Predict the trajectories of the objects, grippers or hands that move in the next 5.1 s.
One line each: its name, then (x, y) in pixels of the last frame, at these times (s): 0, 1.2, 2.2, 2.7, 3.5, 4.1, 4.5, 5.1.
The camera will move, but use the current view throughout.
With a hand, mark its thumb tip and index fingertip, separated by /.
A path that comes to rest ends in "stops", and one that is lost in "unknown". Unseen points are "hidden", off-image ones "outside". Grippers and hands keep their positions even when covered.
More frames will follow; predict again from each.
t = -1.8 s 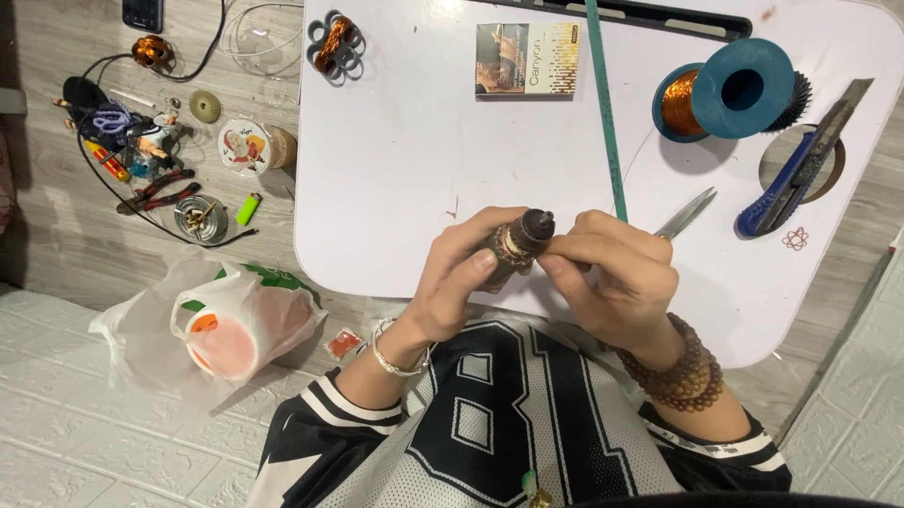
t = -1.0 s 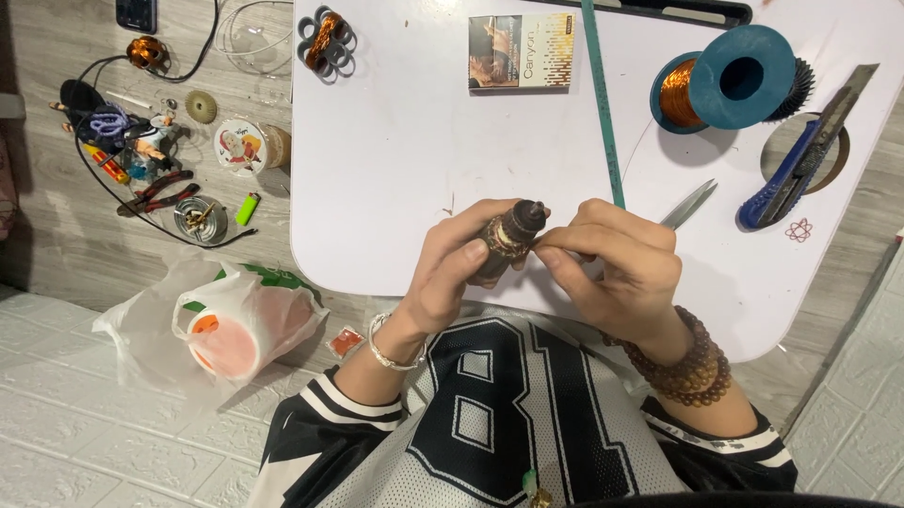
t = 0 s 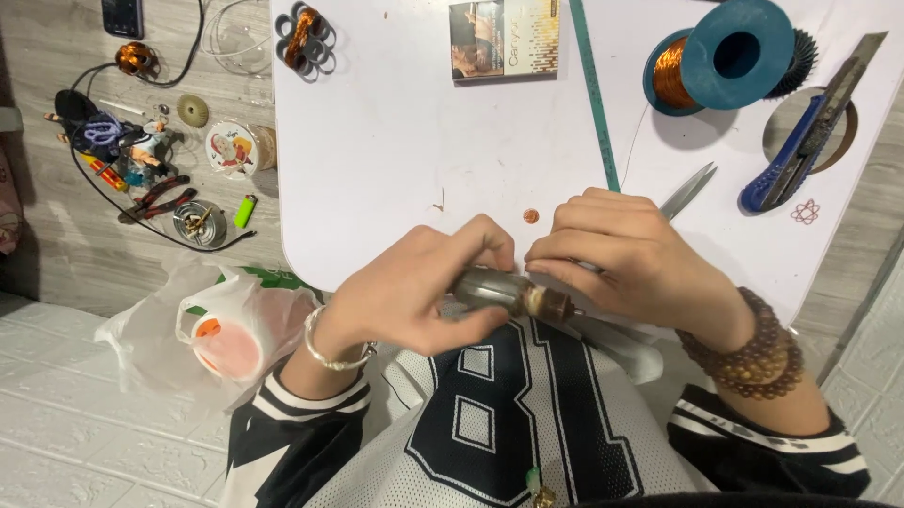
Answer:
motor armature with copper wire winding: (511, 294) (522, 228) (505, 194) (503, 191) (501, 188) (495, 189) (484, 188) (463, 199)
left hand: (493, 316)/(504, 267) (515, 242)/(506, 198) (514, 205)/(489, 167) (519, 204)/(483, 163) (520, 199)/(483, 161) (515, 198)/(479, 162) (510, 199)/(467, 164) (489, 208)/(449, 169)
right hand: (533, 258)/(532, 261) (540, 252)/(539, 241) (522, 219)/(515, 229) (518, 223)/(512, 232) (517, 220)/(513, 215) (518, 214)/(514, 217) (508, 214)/(501, 218) (496, 214)/(486, 218)

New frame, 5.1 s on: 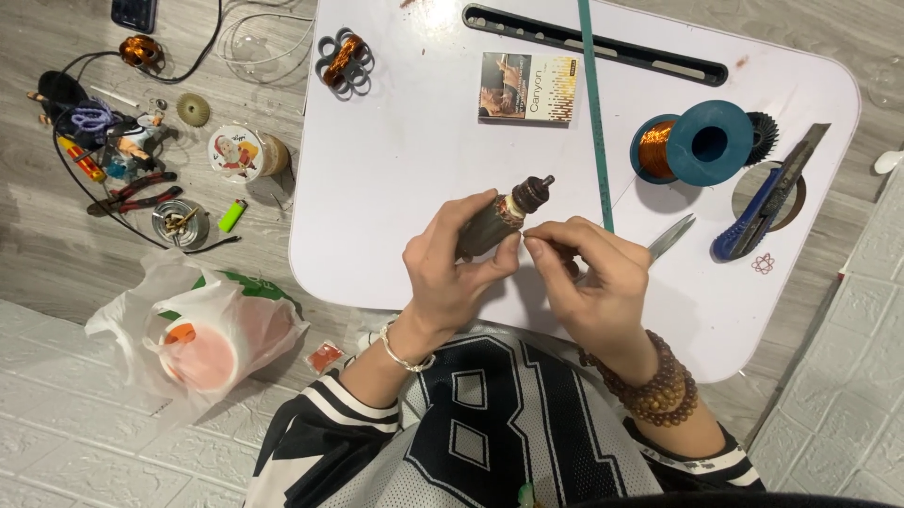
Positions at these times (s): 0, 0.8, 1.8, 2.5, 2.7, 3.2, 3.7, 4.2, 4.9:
motor armature with copper wire winding: (501, 217) (500, 214) (504, 217) (505, 227) (508, 230) (507, 231) (513, 228) (513, 237) (516, 238)
left hand: (523, 229)/(494, 190) (521, 223)/(487, 190) (526, 230)/(492, 192) (532, 241)/(500, 195) (530, 244)/(505, 199) (523, 248)/(508, 201) (525, 247)/(513, 200) (519, 254)/(515, 212) (505, 245)/(520, 212)
right hand: (534, 234)/(524, 236) (524, 249)/(514, 246) (526, 244)/(523, 246) (536, 243)/(528, 259) (538, 246)/(531, 266) (540, 244)/(535, 265) (543, 252)/(538, 267) stops

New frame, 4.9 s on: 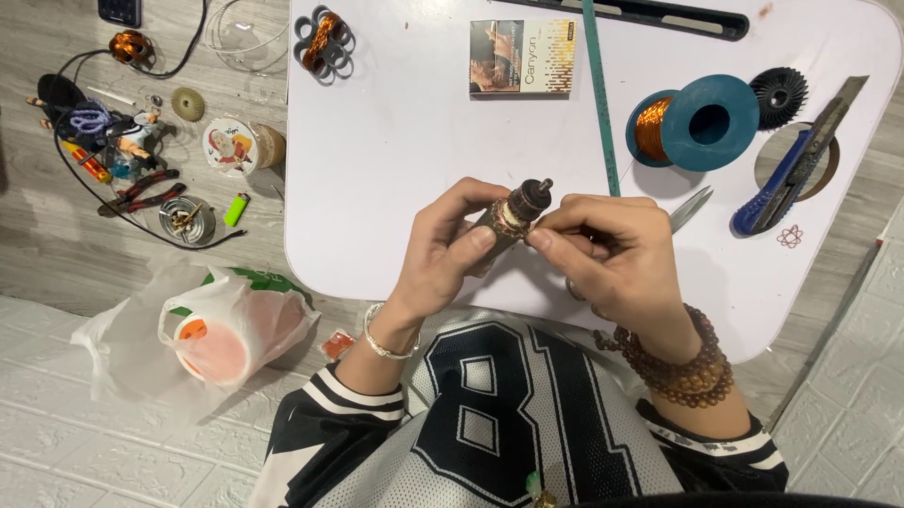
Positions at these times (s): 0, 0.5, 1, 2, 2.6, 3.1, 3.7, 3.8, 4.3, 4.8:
motor armature with copper wire winding: (506, 223) (497, 205) (499, 208) (501, 213) (512, 226) (472, 229) (468, 234) (466, 231) (462, 217) (473, 220)
left hand: (493, 232)/(510, 194) (495, 215)/(500, 176) (500, 222)/(503, 188) (498, 217)/(508, 181) (519, 250)/(517, 201) (479, 257)/(474, 201) (472, 255)/(473, 205) (467, 246)/(469, 206) (465, 233)/(462, 190) (479, 240)/(476, 192)
right hand: (537, 235)/(533, 251) (536, 238)/(528, 230) (522, 211)/(522, 204) (537, 234)/(535, 225) (584, 209)/(576, 210) (546, 253)/(567, 171) (496, 254)/(525, 204) (494, 254)/(510, 223) (501, 262)/(496, 267) (508, 239)/(493, 231)

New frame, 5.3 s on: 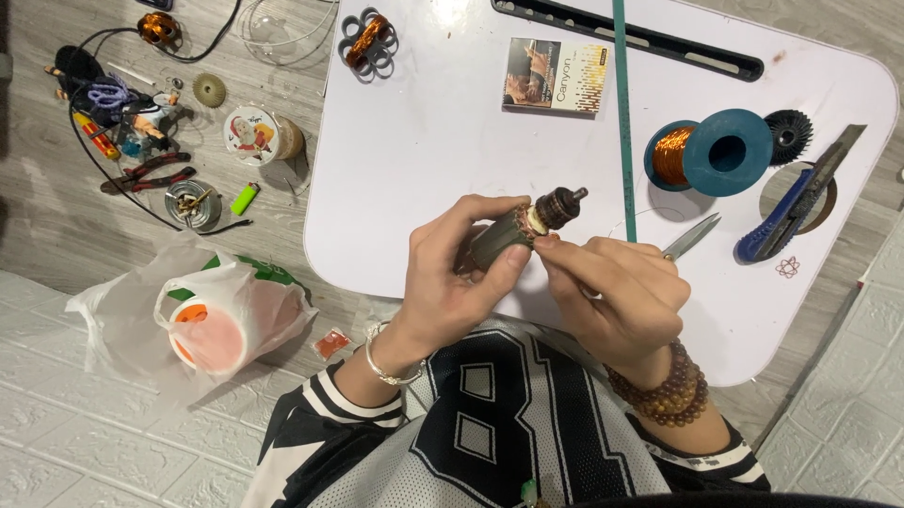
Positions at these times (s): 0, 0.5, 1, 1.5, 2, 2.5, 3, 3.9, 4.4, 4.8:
motor armature with copper wire winding: (520, 230) (524, 229) (525, 231) (526, 230) (530, 232) (474, 263) (490, 284) (530, 242) (534, 245) (540, 250)
left hand: (525, 245)/(524, 199) (523, 240)/(531, 193) (525, 246)/(530, 195) (528, 240)/(536, 197) (533, 244)/(537, 199) (542, 268)/(529, 231) (544, 262)/(546, 258) (524, 271)/(547, 198) (536, 265)/(554, 206) (539, 265)/(559, 209)
right hand: (549, 244)/(535, 242) (555, 245)/(534, 241) (546, 247)/(546, 246) (562, 248)/(542, 248) (545, 253)/(554, 248) (573, 250)/(584, 249) (557, 248)/(568, 247) (558, 257)/(552, 253) (567, 261)/(550, 262) (564, 267)/(560, 259)

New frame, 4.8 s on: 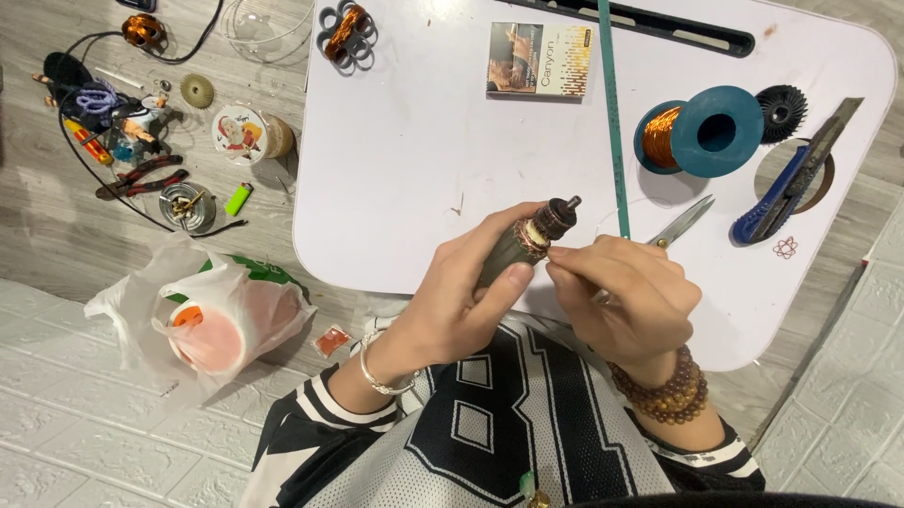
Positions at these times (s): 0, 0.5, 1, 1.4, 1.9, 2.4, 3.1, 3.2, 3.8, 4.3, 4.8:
motor armature with copper wire winding: (525, 244) (528, 248) (529, 247) (528, 249) (518, 246) (518, 252) (519, 273) (521, 279) (508, 258) (510, 249) (517, 260)
left hand: (524, 260)/(544, 201) (525, 270)/(549, 215) (528, 264)/(551, 226) (524, 263)/(554, 229) (519, 257)/(553, 236) (513, 262)/(547, 249) (509, 277)/(541, 290) (513, 285)/(544, 297) (499, 257)/(533, 267) (499, 251)/(533, 258) (506, 262)/(532, 280)
right hand: (550, 261)/(545, 253) (553, 259)/(558, 258) (546, 267)/(560, 264) (546, 266)/(560, 263) (548, 263)/(545, 267) (555, 261)/(553, 269) (558, 268)/(559, 266) (558, 267)/(556, 263) (555, 269)/(547, 270) (556, 260)/(549, 267) (559, 264)/(546, 263)

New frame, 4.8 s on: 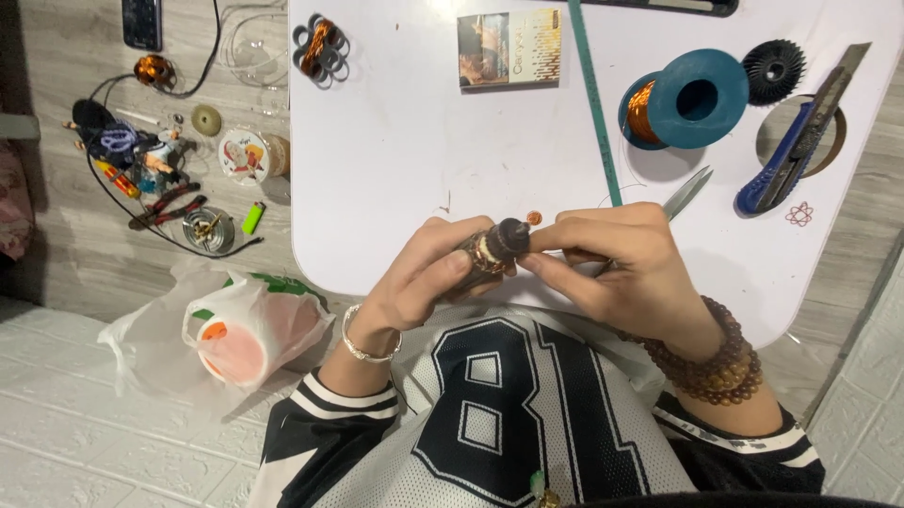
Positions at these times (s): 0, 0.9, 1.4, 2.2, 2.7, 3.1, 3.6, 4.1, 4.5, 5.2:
motor armature with copper wire winding: (487, 254) (495, 272) (493, 239) (507, 223) (503, 220) (501, 223) (505, 225) (503, 227) (501, 241) (494, 252)
left hand: (470, 258)/(510, 273) (470, 260)/(514, 292) (483, 236)/(505, 256) (498, 220)/(530, 227) (496, 226)/(521, 233) (493, 225)/(525, 229) (494, 229)/(526, 235) (491, 228)/(523, 236) (490, 237)/(522, 253) (467, 248)/(523, 254)
right hand: (532, 254)/(515, 254) (545, 245)/(524, 255) (558, 287)/(546, 272) (525, 234)/(525, 238) (524, 234)/(521, 238) (524, 232)/(526, 240) (528, 230)/(530, 238) (526, 234)/(525, 242) (525, 248)/(526, 252) (531, 252)/(534, 257)

